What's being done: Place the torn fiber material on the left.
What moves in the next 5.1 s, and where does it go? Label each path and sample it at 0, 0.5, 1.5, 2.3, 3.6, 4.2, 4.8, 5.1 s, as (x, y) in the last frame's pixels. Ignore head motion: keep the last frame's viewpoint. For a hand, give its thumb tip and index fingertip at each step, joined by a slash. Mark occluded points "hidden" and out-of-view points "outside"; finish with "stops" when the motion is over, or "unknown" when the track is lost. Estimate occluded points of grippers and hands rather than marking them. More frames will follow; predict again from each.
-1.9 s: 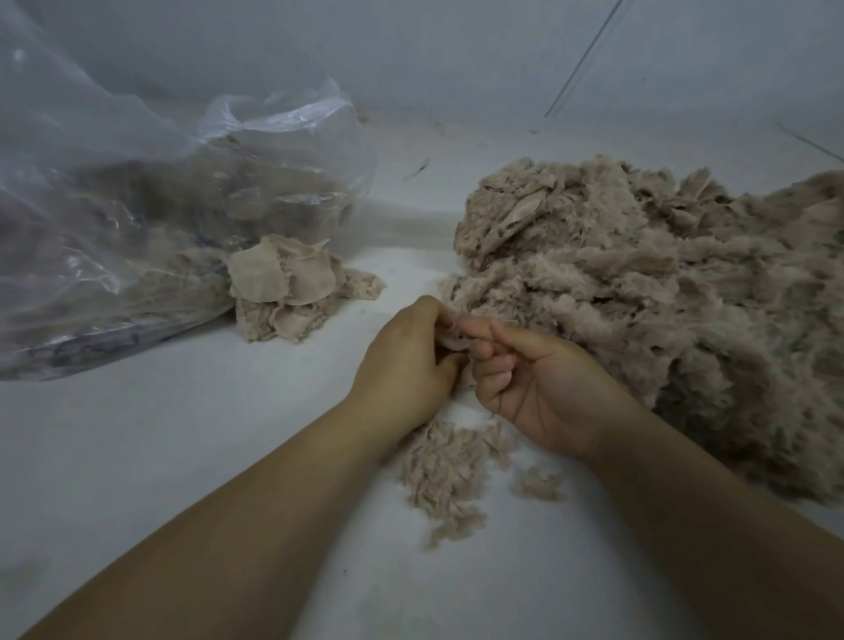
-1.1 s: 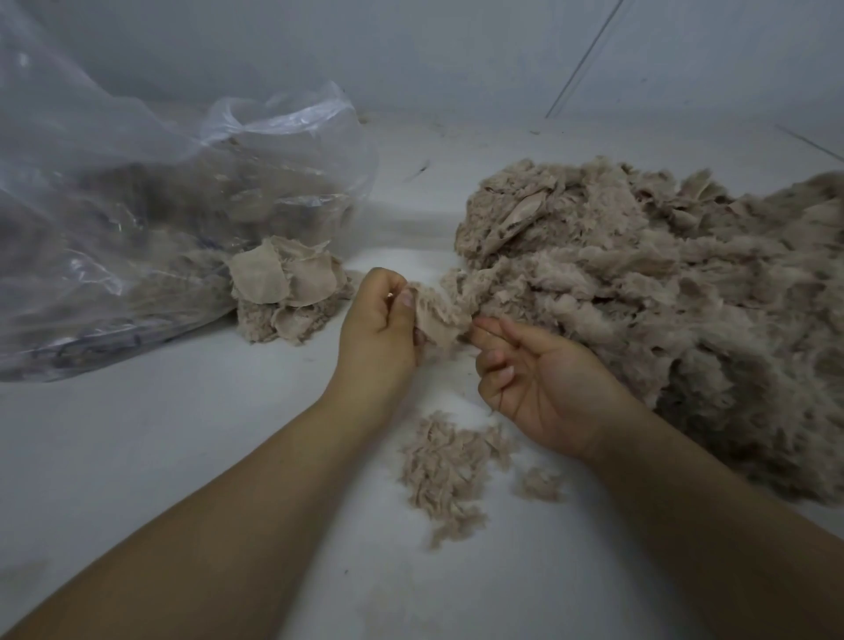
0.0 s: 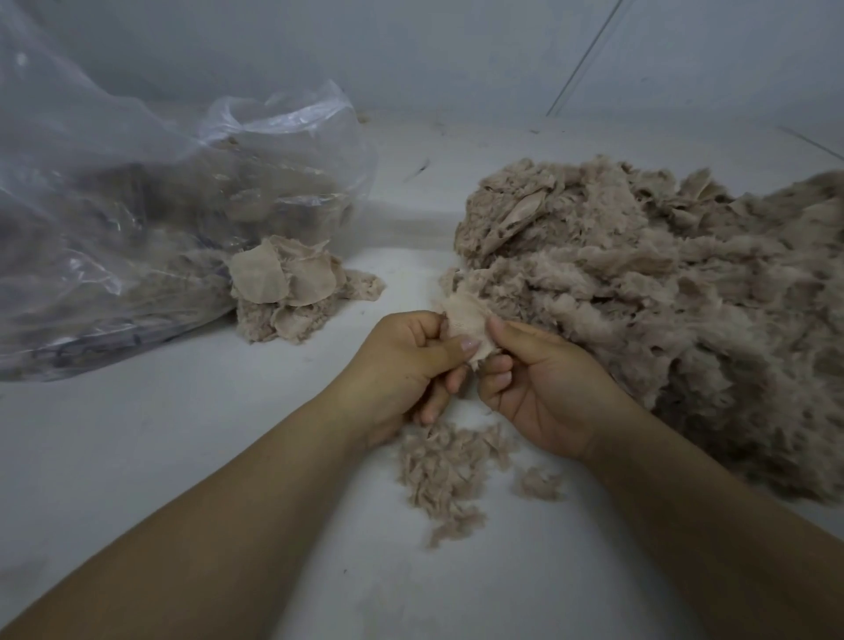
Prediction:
beige fiber scrap: (468, 325) (474, 336) (353, 300) stops
beige fiber scrap: hidden hidden hidden (456, 339) (451, 298) (465, 323) (463, 344) (449, 338)
left hand: (474, 341)/(462, 363) (488, 380)/(505, 378) (466, 361)/(488, 334) (427, 349)/(440, 316) (433, 301)/(435, 305) (468, 351)/(453, 310) (456, 306)/(449, 336) (410, 289)/(419, 317)
right hand: (486, 319)/(463, 328) (483, 322)/(466, 335) (502, 307)/(465, 309) (502, 308)/(465, 313) (495, 308)/(465, 305) (487, 318)/(461, 323) (480, 326)/(449, 330) (480, 331)/(458, 336)

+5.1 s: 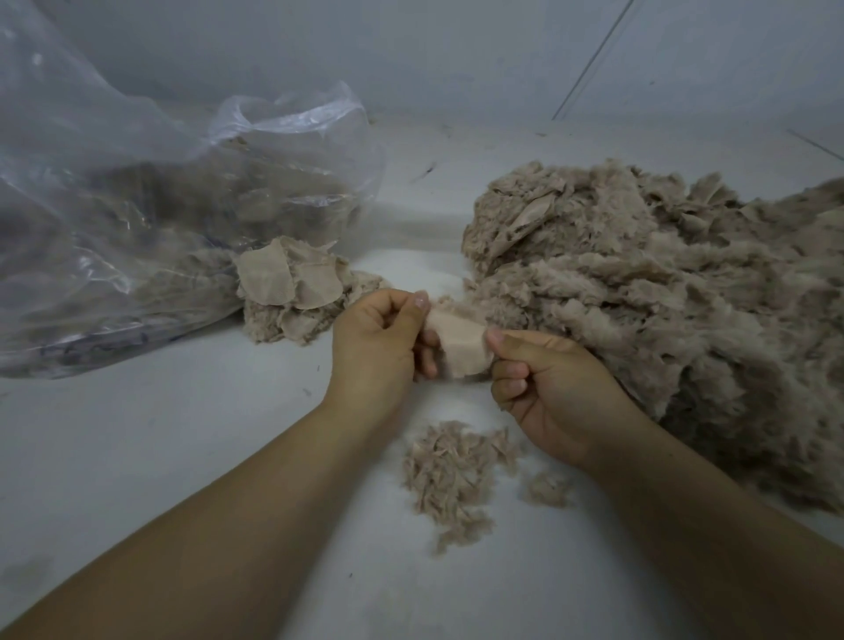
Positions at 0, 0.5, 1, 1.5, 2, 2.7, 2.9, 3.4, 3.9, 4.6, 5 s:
beige fiber scrap: (458, 340) (480, 352) (438, 305) (279, 250) stops
beige fiber scrap: hidden hidden hidden hidden (459, 329) (451, 322) (445, 304) (474, 330) (498, 331) (492, 332) (475, 343)
left hand: (419, 291)/(427, 320) (477, 337)/(470, 355) (410, 298)/(421, 303) (460, 356)/(465, 352) (447, 311)/(447, 322) (445, 321)/(441, 334) (433, 299)/(436, 318) (451, 358)/(478, 339) (471, 338)/(486, 320) (495, 337)/(477, 314) (451, 322)/(461, 326)
right hand: (489, 334)/(466, 339) (491, 324)/(473, 334) (500, 322)/(488, 328) (496, 325)/(467, 319) (503, 323)/(471, 318) (503, 320)/(464, 317) (503, 316)/(469, 311) (486, 333)/(485, 326) (480, 337)/(468, 322) (478, 347)/(471, 334) (481, 338)/(466, 328)

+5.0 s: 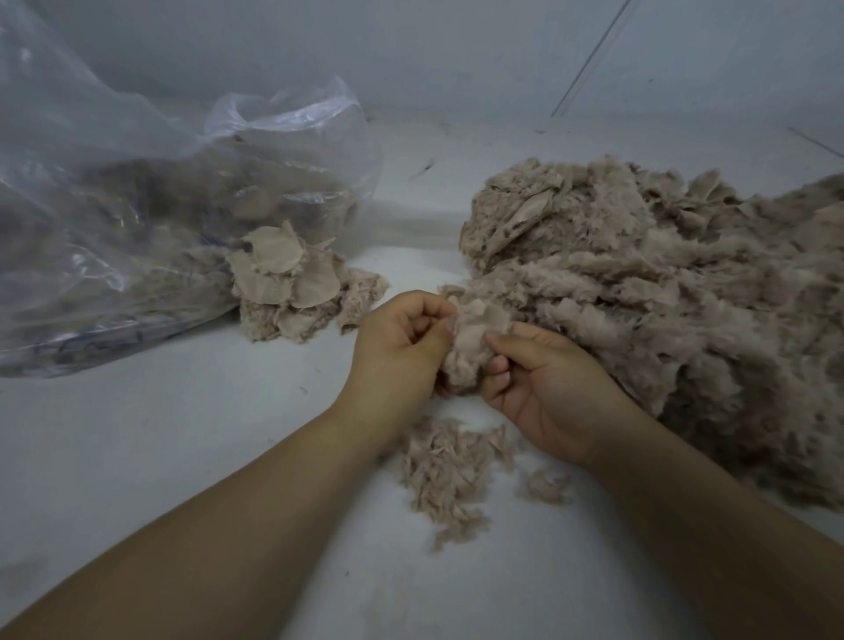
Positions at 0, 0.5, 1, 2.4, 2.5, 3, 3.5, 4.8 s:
beige fiber scrap: (472, 340) (469, 365) (477, 345) (484, 328) (486, 331) (481, 340) (473, 335) (369, 268)
left hand: (448, 319)/(458, 323) (473, 306)/(463, 327) (483, 320)/(458, 340) (466, 396)/(455, 389) (483, 405)/(467, 410) (487, 364)/(472, 378) (438, 337)/(445, 328) (469, 355)/(459, 329)
right hand: (478, 336)/(463, 325) (468, 347)/(463, 348) (480, 331)/(475, 334) (500, 314)/(507, 323) (500, 314)/(504, 321) (486, 322)/(467, 345) (487, 325)/(471, 334) (499, 314)/(476, 314)

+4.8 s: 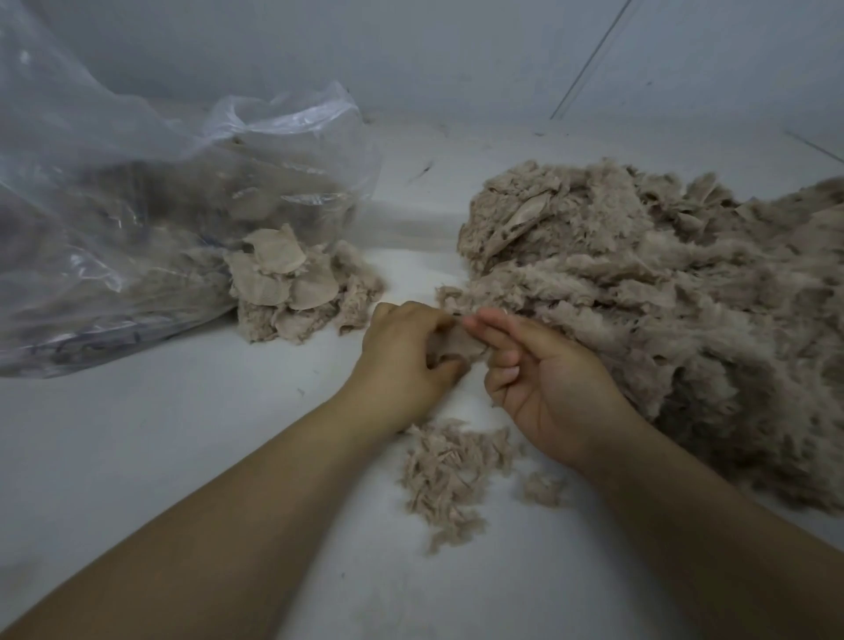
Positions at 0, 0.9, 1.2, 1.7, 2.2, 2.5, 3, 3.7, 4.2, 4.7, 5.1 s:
beige fiber scrap: (455, 343) (473, 353) (476, 339) (481, 331) (475, 328) (431, 299) (339, 279) stops
beige fiber scrap: hidden hidden hidden hidden hidden hidden hidden (468, 353) (438, 314) (463, 341) (465, 336)
left hand: (466, 357)/(456, 331) (431, 336)/(477, 326) (417, 301)/(437, 309) (402, 295)/(421, 318) (477, 390)/(468, 367) (424, 289)/(433, 314) (461, 352)/(469, 327) (467, 364)/(466, 362) (429, 307)/(415, 323) (468, 353)/(458, 349) (447, 329)/(441, 321)
right hand: (496, 316)/(473, 316) (502, 298)/(469, 317) (488, 329)/(480, 328) (485, 327)/(487, 332) (489, 324)/(492, 326) (494, 320)/(479, 314) (497, 318)/(477, 308) (500, 316)/(463, 309) (502, 316)/(473, 318) (499, 317)/(466, 310) (491, 324)/(462, 298)

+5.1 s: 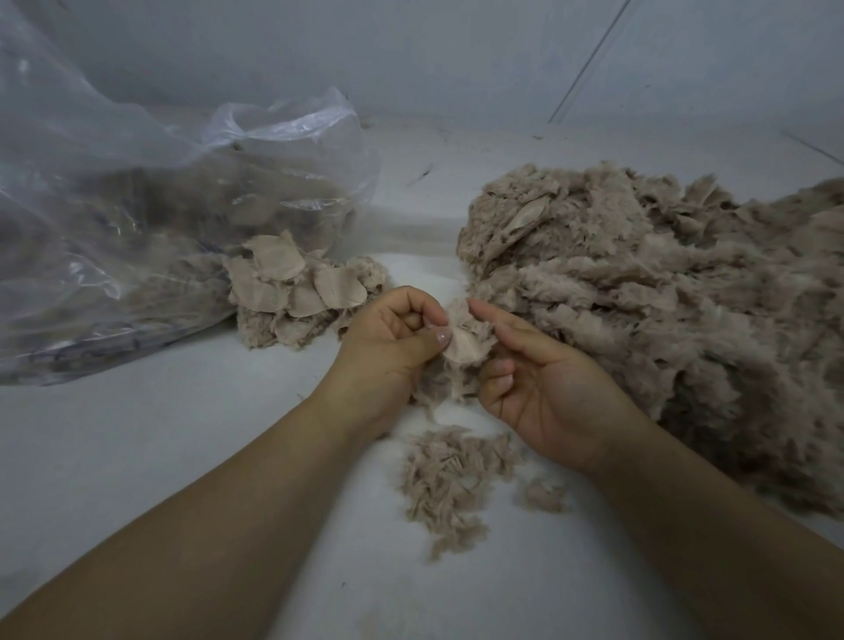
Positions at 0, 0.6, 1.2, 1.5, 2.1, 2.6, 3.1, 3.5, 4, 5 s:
beige fiber scrap: (466, 340) (474, 333) (468, 339) (482, 351) (462, 330) (487, 333) (483, 335) (467, 348) (451, 332) (309, 232)
left hand: (447, 333)/(441, 325) (455, 337)/(462, 325) (419, 319)/(424, 311) (467, 355)/(470, 348) (446, 313)/(433, 298) (481, 360)/(462, 331) (471, 354)/(461, 388) (470, 338)/(458, 355) (424, 299)/(437, 330) (429, 321)/(419, 314)
right hand: (491, 329)/(462, 302) (492, 325)/(467, 321) (498, 326)/(504, 329) (520, 304)/(494, 310) (496, 313)/(467, 317) (507, 314)/(486, 320) (501, 316)/(492, 325) (474, 342)/(458, 331) (468, 341)/(466, 354) (487, 334)/(475, 326)

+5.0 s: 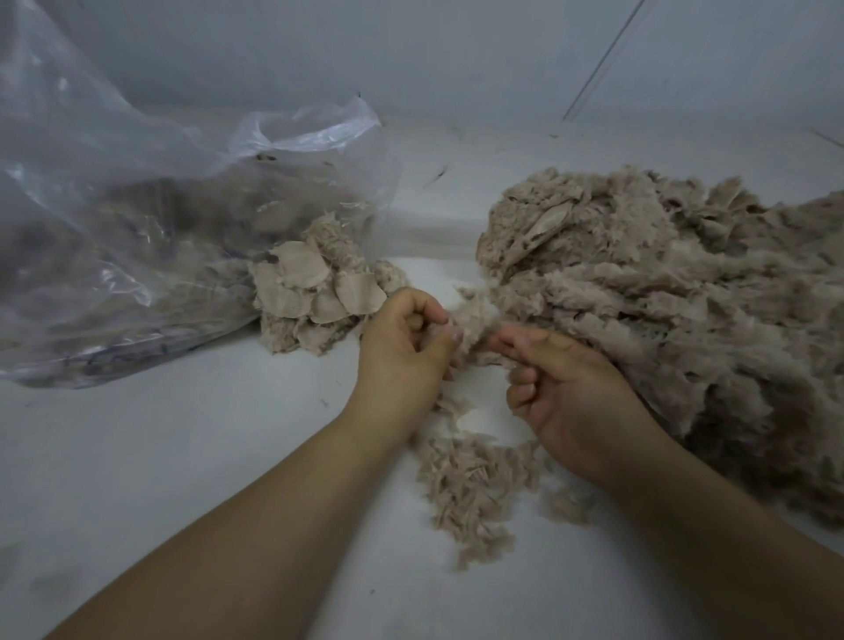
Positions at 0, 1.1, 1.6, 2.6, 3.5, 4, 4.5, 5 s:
beige fiber scrap: (471, 325) (493, 361) (499, 369) (503, 353) (484, 351) (507, 347) (486, 321) (317, 259)
left hand: (451, 329)/(442, 322) (472, 341)/(470, 346) (482, 357)/(476, 366) (481, 407)/(495, 402) (467, 323)/(472, 351) (518, 377)/(492, 357) (463, 322)/(471, 338) (481, 369)/(491, 362)
right hand: (509, 342)/(497, 334) (504, 343)/(503, 351) (510, 349)/(528, 363) (520, 326)/(524, 342) (493, 362)/(502, 361) (500, 341)/(495, 359) (522, 327)/(504, 339) (541, 316)/(501, 319)

